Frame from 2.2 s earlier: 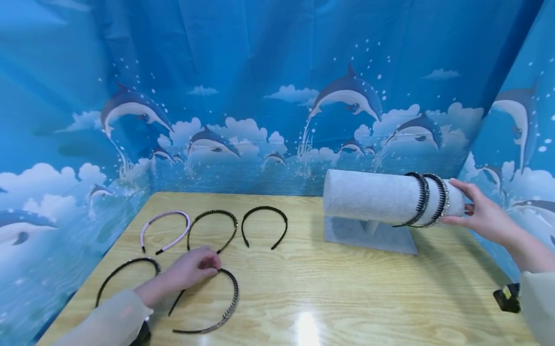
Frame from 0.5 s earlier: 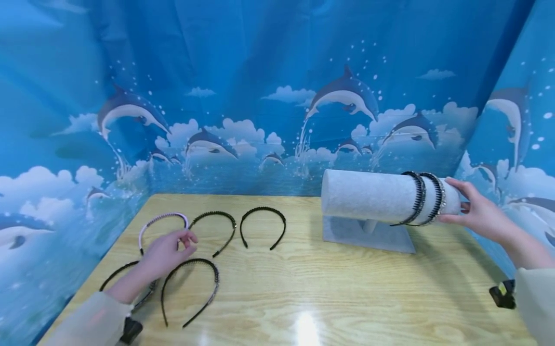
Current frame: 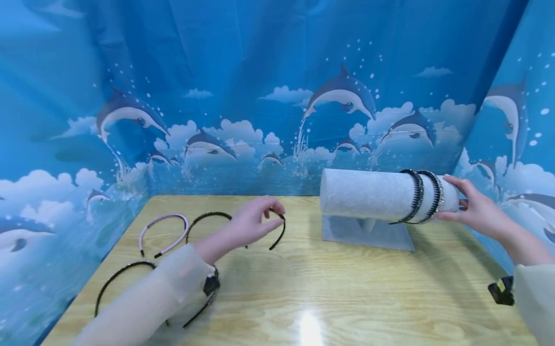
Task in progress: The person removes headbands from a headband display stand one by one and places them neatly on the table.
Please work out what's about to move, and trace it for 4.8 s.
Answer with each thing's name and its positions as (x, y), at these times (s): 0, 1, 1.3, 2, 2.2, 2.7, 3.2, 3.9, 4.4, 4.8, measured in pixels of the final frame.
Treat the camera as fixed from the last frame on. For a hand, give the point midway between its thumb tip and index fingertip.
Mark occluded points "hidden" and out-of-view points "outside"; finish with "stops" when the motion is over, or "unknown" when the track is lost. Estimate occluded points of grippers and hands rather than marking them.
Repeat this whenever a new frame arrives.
black toothed headband: (414, 196) (414, 196) (414, 196) (414, 197) (415, 197) (405, 197) (381, 196) (352, 193) (338, 192) (336, 193)
left hand: (283, 218) (400, 174) (407, 176) (426, 186) (428, 186) (416, 188) (390, 188) (359, 184) (343, 182) (344, 182)

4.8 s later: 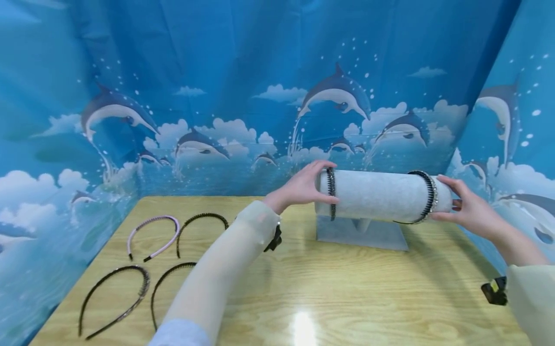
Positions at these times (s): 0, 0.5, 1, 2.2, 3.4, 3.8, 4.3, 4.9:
black toothed headband: (331, 193) (329, 192) (319, 192) (284, 216) (250, 266) (251, 280) (252, 288) (250, 289)
left hand: (339, 182) (336, 184) (322, 183) (281, 207) (267, 259) (269, 279) (274, 291) (276, 277)

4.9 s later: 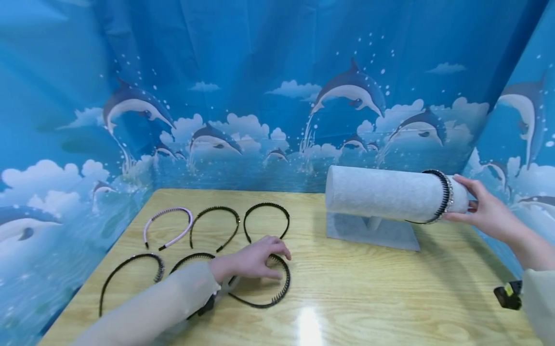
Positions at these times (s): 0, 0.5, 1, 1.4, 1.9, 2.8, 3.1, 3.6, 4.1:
black toothed headband: (261, 282) (260, 285) (268, 298) (260, 291) (255, 283) stops
left hand: (286, 271) (281, 266) (270, 268) (259, 263) (252, 257) (318, 208) (363, 186) (411, 172) (447, 185)

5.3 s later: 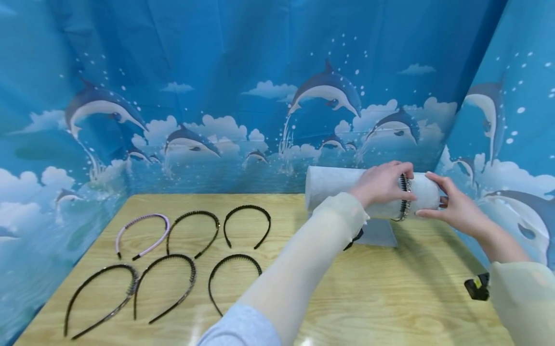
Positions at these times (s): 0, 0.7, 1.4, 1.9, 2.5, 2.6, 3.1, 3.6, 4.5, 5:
black rhinestone headband: (404, 196) (381, 193) (355, 191) (331, 191) (325, 189) (326, 189) (324, 189) (317, 188) (294, 195) (276, 213)
left hand: (416, 191) (389, 189) (361, 188) (337, 185) (333, 179) (333, 180) (329, 182) (320, 179) (291, 190) (278, 206)

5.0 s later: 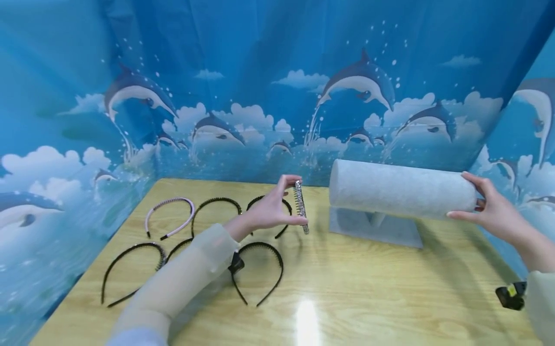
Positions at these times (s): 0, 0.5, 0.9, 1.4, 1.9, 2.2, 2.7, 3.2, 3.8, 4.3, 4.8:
black rhinestone headband: (300, 206) (306, 228) (314, 245) (322, 259) (324, 269) (326, 274) (326, 279) (323, 277) (341, 294) (343, 292) (338, 286)
left hand: (304, 199) (317, 221) (331, 241) (337, 262) (341, 276) (342, 282) (344, 289) (350, 271) (349, 269) (343, 264) (329, 259)

